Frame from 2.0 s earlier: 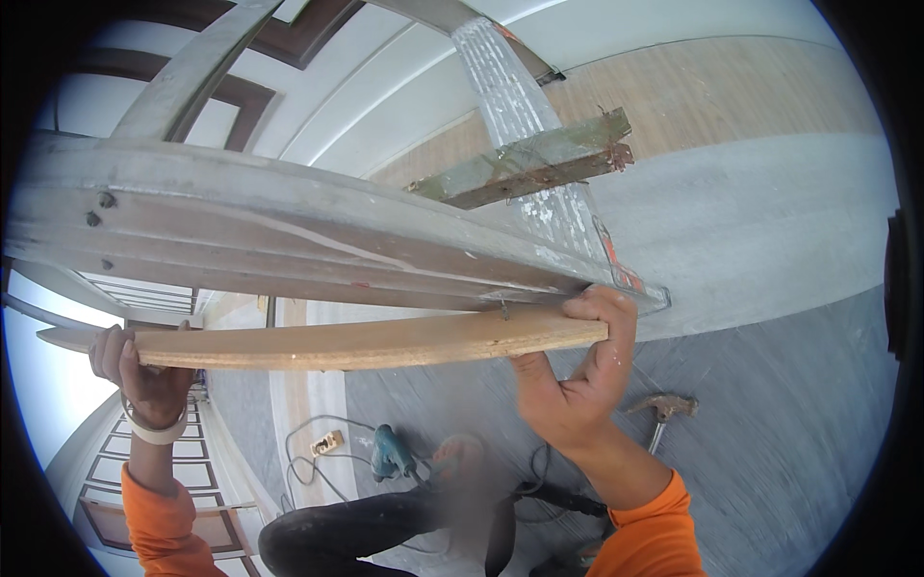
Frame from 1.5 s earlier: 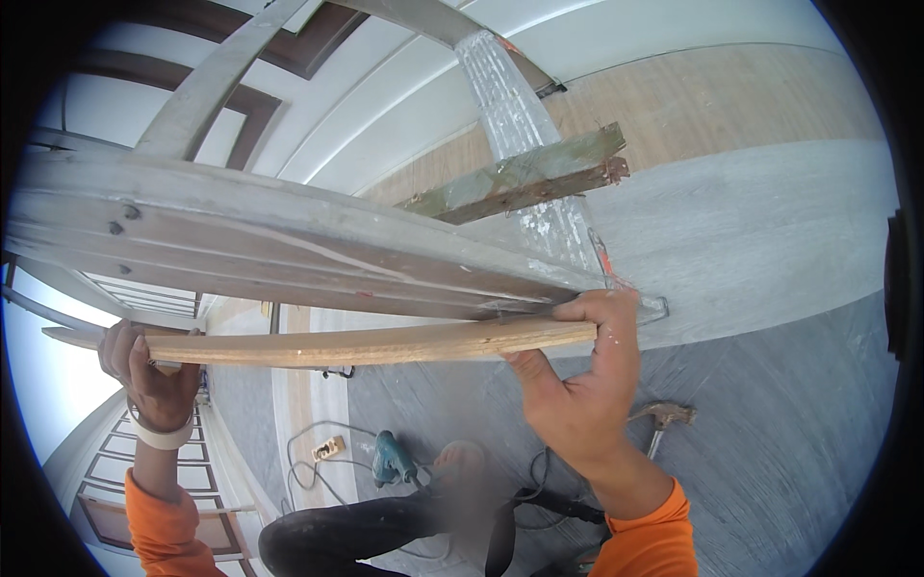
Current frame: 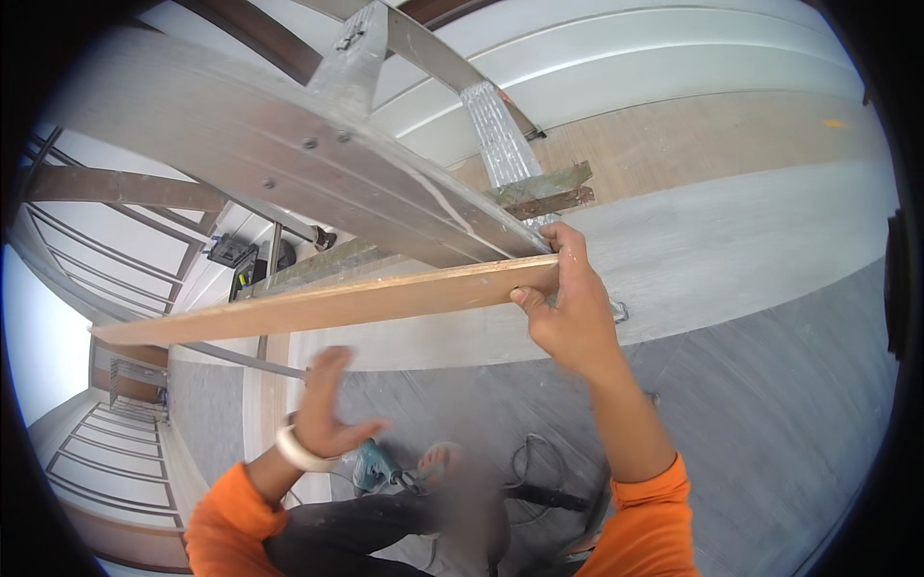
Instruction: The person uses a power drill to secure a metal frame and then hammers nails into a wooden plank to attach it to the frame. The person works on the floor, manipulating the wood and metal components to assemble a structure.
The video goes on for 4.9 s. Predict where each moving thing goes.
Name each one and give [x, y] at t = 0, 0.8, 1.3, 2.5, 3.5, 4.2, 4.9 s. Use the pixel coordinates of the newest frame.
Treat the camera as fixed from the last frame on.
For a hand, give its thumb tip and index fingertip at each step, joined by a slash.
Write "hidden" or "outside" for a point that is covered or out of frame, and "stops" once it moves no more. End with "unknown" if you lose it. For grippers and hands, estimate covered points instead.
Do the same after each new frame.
light wooden plank: [332, 306] [265, 267] [267, 208] [257, 239] [336, 262] [336, 260] [334, 267]
claw hammer with black grip: [625, 442] [625, 442] [625, 442] [625, 442] [584, 416] [519, 360] [525, 368]
left hand: [370, 407]/[345, 344] [354, 282]/[367, 269] [379, 246]/[393, 243] [469, 245]/[478, 232] [429, 263]/[430, 246] [426, 261]/[425, 246] [428, 268]/[431, 251]
right hand: [523, 289]/[548, 232] [541, 281]/[570, 219] [556, 273]/[578, 230] [529, 261]/[552, 214] [526, 431]/[539, 423] [461, 357]/[465, 367] [467, 363]/[469, 371]

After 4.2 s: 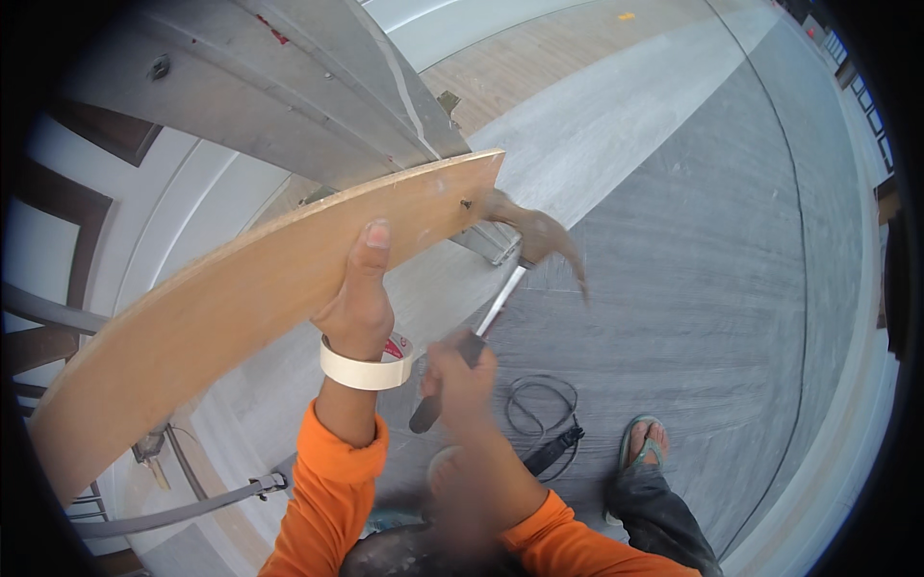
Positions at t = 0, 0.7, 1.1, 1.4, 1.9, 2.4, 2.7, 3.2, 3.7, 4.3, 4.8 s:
light wooden plank: [238, 296] [240, 310] [249, 320] [250, 315] [251, 325] [274, 339] [269, 339] [276, 341] [265, 345] [257, 354] [264, 357]
claw hammer with black grip: [491, 317] [504, 320] [513, 329] [525, 341] [498, 331] [551, 367] [522, 343] [590, 382] [510, 342] [575, 387] [563, 349]
left hand: [373, 229]/[357, 215] [380, 236]/[367, 218] [386, 244]/[372, 231] [394, 250]/[378, 233] [391, 255]/[378, 240] [412, 266]/[390, 242] [410, 264]/[385, 244] [409, 271]/[389, 249] [418, 266]/[391, 240] [418, 264]/[397, 244] [410, 275]/[375, 241]
right hand: [435, 350]/[448, 357] [450, 350]/[458, 357] [460, 361]/[470, 365] [469, 361]/[475, 370] [455, 361]/[466, 364] [486, 383]/[496, 390] [469, 373]/[477, 381] [511, 379]/[520, 386] [470, 372]/[473, 380] [483, 381]/[488, 390] [527, 376]/[537, 382]

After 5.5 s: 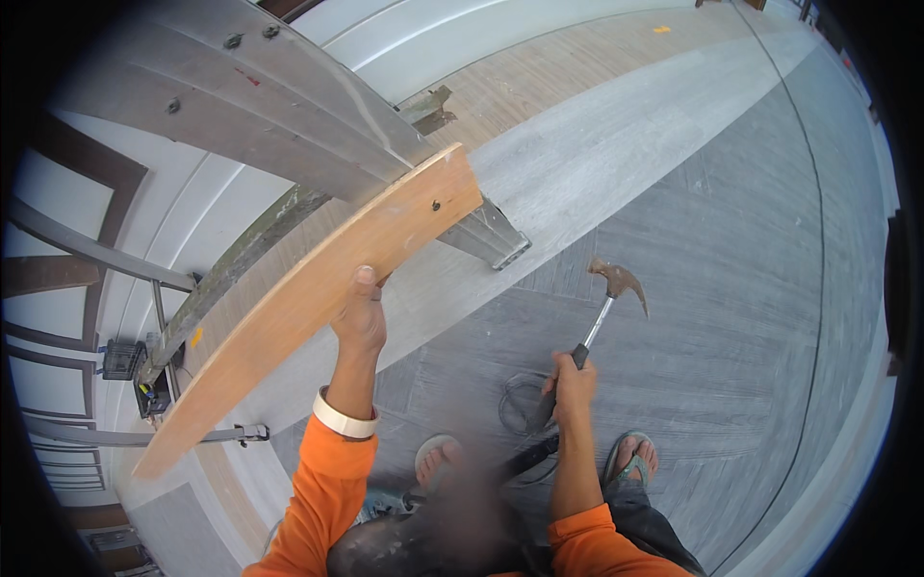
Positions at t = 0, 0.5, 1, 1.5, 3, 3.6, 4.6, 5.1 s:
light wooden plank: [289, 314] [275, 314] [268, 323] [275, 324] [270, 335] [269, 342] [290, 367] [296, 360]
claw hammer with black grip: [589, 340] [520, 335] [470, 310] [469, 311] [456, 317] [495, 340] [587, 345] [585, 349]
left hand: [363, 265]/[353, 235] [355, 271]/[335, 241] [366, 268]/[361, 247] [372, 269]/[371, 250] [368, 277]/[368, 258] [371, 279]/[369, 258] [388, 287]/[380, 268] [394, 289]/[381, 274]
right hand: [556, 354]/[559, 361] [464, 348]/[476, 364] [417, 334]/[431, 351] [430, 329]/[437, 344] [409, 342]/[418, 354] [431, 343]/[439, 356] [555, 354]/[562, 358] [558, 356]/[560, 360]

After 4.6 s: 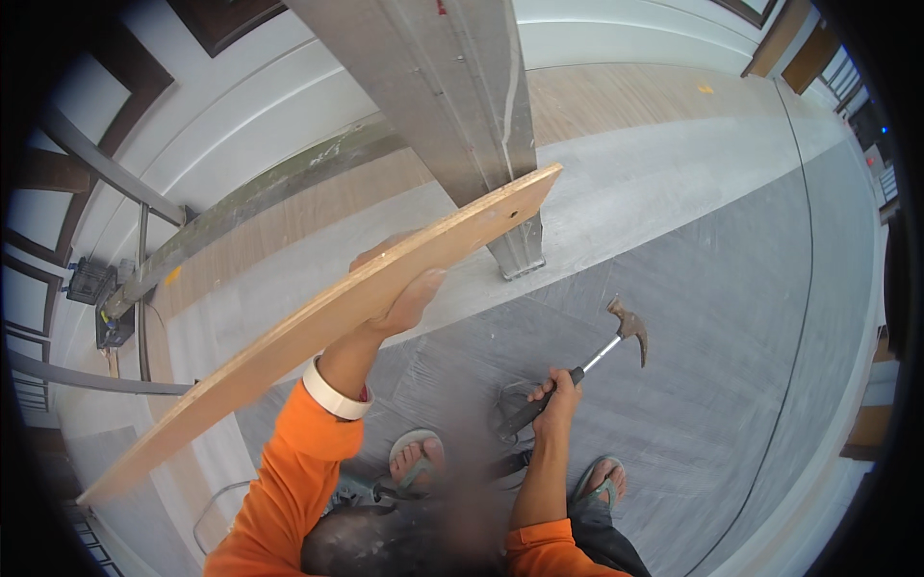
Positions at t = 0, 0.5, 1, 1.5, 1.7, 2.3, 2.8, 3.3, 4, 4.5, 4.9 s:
light wooden plank: [303, 335] [315, 329] [318, 335] [267, 211] [271, 212] [274, 204] [275, 197] [268, 202] [275, 192] [261, 206] [259, 195]
claw hammer with black grip: [586, 368] [579, 371] [574, 367] [510, 334] [512, 347] [474, 334] [489, 343] [515, 393] [487, 353] [578, 330] [628, 330]
left hand: [436, 270]/[432, 248] [447, 273]/[438, 254] [452, 268]/[447, 240] [423, 220]/[421, 214] [420, 218]/[415, 220] [417, 211]/[414, 210] [413, 208]/[414, 203] [417, 211]/[419, 203] [416, 211]/[416, 207] [427, 213]/[429, 200] [428, 221]/[429, 209]
right hand: [554, 371]/[559, 376] [552, 374]/[553, 377] [544, 372]/[546, 377] [453, 351]/[459, 365] [436, 352]/[441, 367] [408, 346]/[417, 360] [430, 337]/[436, 345] [461, 343]/[458, 359] [427, 330]/[435, 338] [527, 337]/[535, 340] [635, 346]/[666, 324]

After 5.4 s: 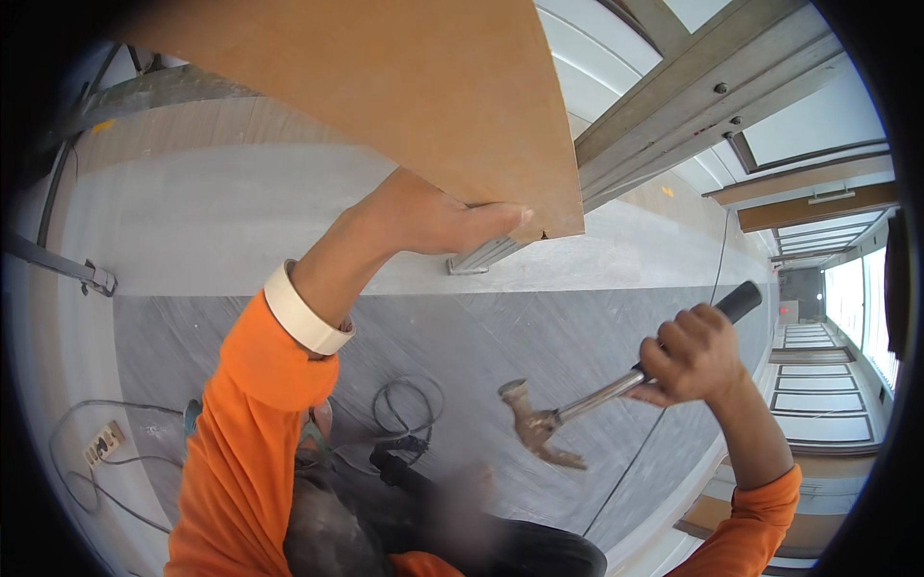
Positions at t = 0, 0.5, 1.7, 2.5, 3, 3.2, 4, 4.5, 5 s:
light wooden plank: [419, 72] [447, 73] [482, 76] [493, 71] [505, 71] [495, 78] [323, 294] [376, 380] [332, 341]
claw hammer with black grip: [614, 389] [640, 302] [637, 340] [643, 372] [652, 366] [653, 339] [545, 400] [557, 364] [517, 361]
left hand: [518, 213]/[525, 192] [525, 215]/[529, 201] [528, 216]/[537, 199] [530, 212]/[540, 194] [533, 215]/[544, 193] [531, 213]/[541, 191] [494, 265]/[497, 245] [484, 274]/[473, 268] [479, 280]/[468, 256]
right hand: [626, 375]/[669, 354] [644, 321]/[693, 307] [651, 344]/[705, 316] [653, 360]/[700, 324] [659, 341]/[709, 313] [665, 338]/[716, 306] [529, 409]/[530, 425] [516, 371]/[512, 388] [501, 355]/[487, 357]

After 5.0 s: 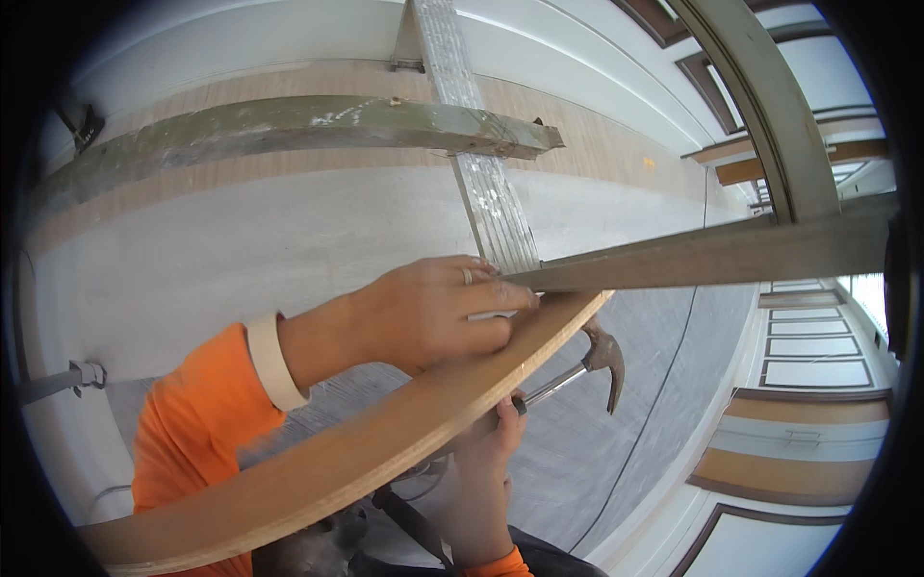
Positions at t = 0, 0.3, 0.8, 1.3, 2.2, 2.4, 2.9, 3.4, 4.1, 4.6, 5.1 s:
light wooden plank: [354, 454] [380, 426] [379, 343] [383, 312] [370, 298] [362, 283] [374, 284] [359, 274] [354, 325] [380, 299] [380, 299]
claw hammer with black grip: [531, 400] [525, 404] [480, 391] [493, 399] [530, 469] [513, 401] [552, 479] [471, 354] [519, 365] [541, 417] [511, 418]
left hand: [493, 358]/[478, 334] [492, 338]/[482, 318] [479, 322]/[505, 287] [484, 317]/[482, 292] [471, 303]/[482, 271] [457, 306]/[471, 275] [469, 303]/[477, 274] [460, 301]/[470, 268] [451, 311]/[458, 262] [430, 307]/[418, 295] [506, 379]/[489, 347]
right hand: [515, 397]/[500, 397] [529, 417]/[485, 404] [483, 411]/[440, 392] [498, 419]/[460, 400] [511, 448]/[473, 410] [499, 421]/[452, 402] [533, 465]/[503, 438] [478, 402]/[423, 380] [496, 359]/[498, 369] [545, 434]/[544, 424] [515, 431]/[518, 425]

